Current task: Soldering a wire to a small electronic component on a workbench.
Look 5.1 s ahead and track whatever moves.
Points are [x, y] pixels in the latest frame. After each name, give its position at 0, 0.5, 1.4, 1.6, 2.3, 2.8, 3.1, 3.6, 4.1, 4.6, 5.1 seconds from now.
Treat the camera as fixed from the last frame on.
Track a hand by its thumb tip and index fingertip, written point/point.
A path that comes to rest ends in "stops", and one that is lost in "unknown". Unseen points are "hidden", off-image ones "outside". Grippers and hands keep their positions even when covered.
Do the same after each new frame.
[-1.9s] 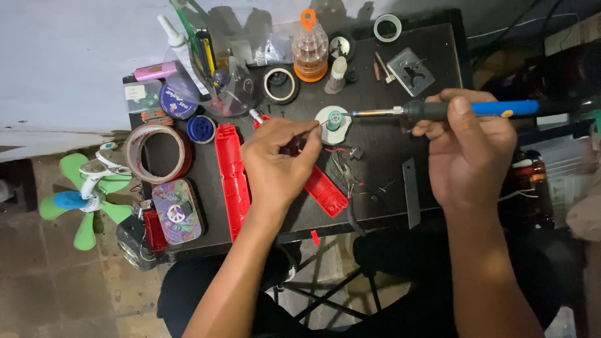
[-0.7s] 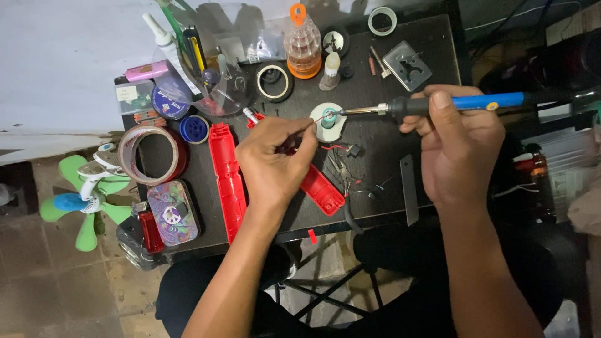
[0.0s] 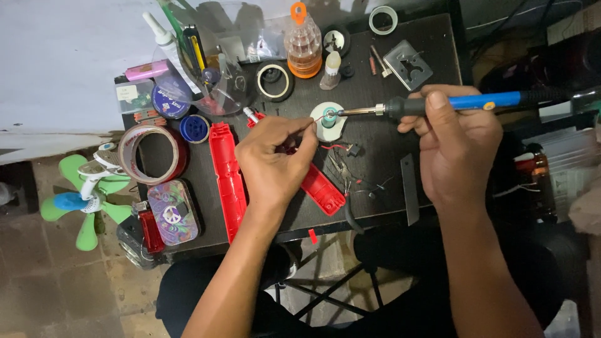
blue-handled soldering iron: [424, 106] [422, 107] [425, 107] [424, 106] [421, 109] [420, 112] [419, 113] [417, 117] [414, 119] stops
right hand: [431, 95]/[422, 94] [429, 96]/[422, 94] [433, 96]/[424, 94] [432, 96]/[424, 94] [429, 101]/[424, 98] [425, 105]/[419, 102] [425, 109]/[423, 101] [421, 114]/[423, 107] [418, 114]/[419, 110] stops

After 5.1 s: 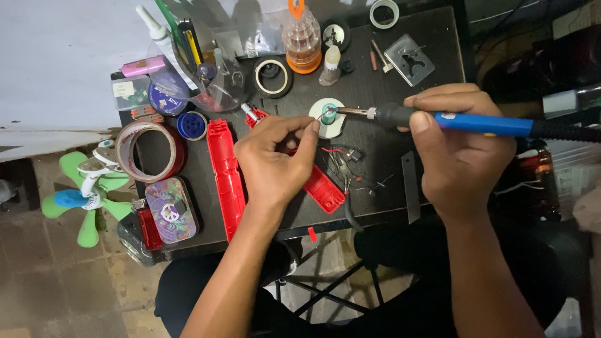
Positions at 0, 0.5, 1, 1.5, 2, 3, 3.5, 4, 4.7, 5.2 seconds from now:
blue-handled soldering iron: [413, 116] [415, 117] [413, 118] [412, 117] [413, 115] [414, 115] [414, 116] [414, 115] [419, 111] [447, 92]
right hand: [416, 112]/[420, 107] [418, 113]/[423, 109] [416, 112]/[420, 109] [415, 112]/[419, 107] [417, 108]/[418, 104] [418, 109]/[419, 107] [418, 109]/[420, 107] [417, 107]/[420, 102] [425, 102]/[424, 98] [438, 98]/[449, 79]

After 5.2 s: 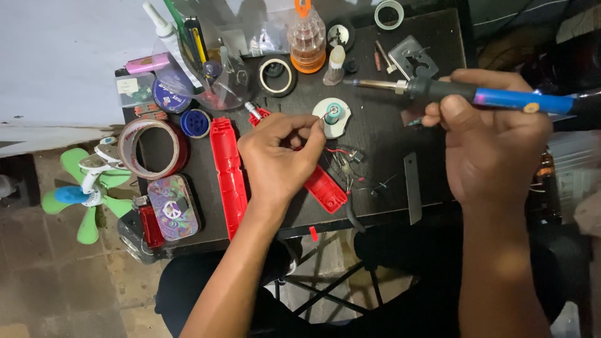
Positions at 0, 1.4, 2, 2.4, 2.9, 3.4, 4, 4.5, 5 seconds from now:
blue-handled soldering iron: [453, 93] [426, 132] [416, 132] stops
right hand: [444, 99]/[455, 80] [434, 132]/[422, 126] [430, 130]/[415, 120] [431, 129]/[415, 120] [429, 124]/[412, 119] [428, 125]/[411, 124] [431, 122]/[413, 129] [428, 128]/[417, 126] [421, 128]/[409, 127]

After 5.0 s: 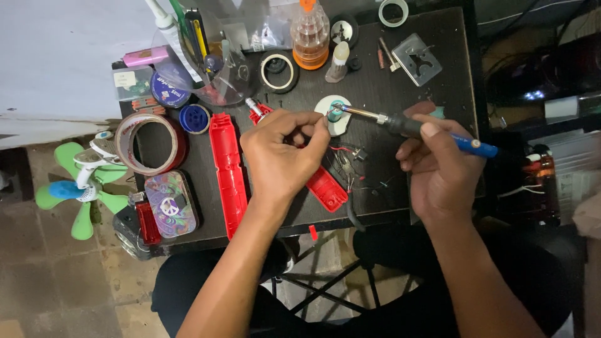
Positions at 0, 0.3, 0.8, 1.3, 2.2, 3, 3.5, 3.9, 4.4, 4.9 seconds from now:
blue-handled soldering iron: [419, 130] [418, 128] [418, 126] [418, 125] [443, 118] [450, 112] [441, 113] [435, 115] [431, 116] [429, 115]
right hand: [425, 127]/[412, 126] [424, 124]/[410, 125] [424, 122]/[408, 130] [423, 121]/[408, 132] [455, 113]/[437, 125] [459, 116]/[454, 97] [445, 111]/[449, 97] [435, 119]/[441, 106] [431, 121]/[438, 111] [429, 116]/[433, 110]

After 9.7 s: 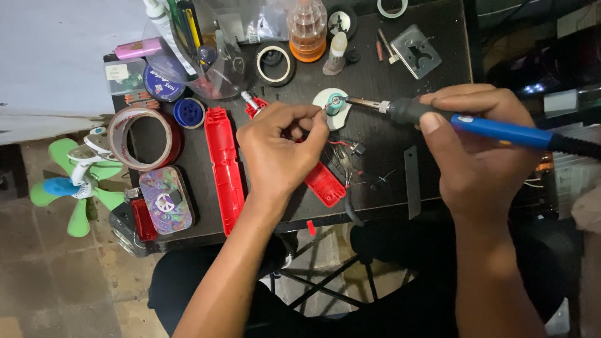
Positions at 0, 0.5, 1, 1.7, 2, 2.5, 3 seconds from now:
blue-handled soldering iron: [428, 115] [426, 115] [424, 116] [421, 118] [418, 120] [414, 127] [419, 121]
right hand: [426, 110]/[438, 109] [422, 109]/[435, 108] [421, 109]/[432, 109] [416, 111]/[429, 113] [413, 114]/[424, 114] [406, 124]/[418, 122] [414, 113]/[425, 116]

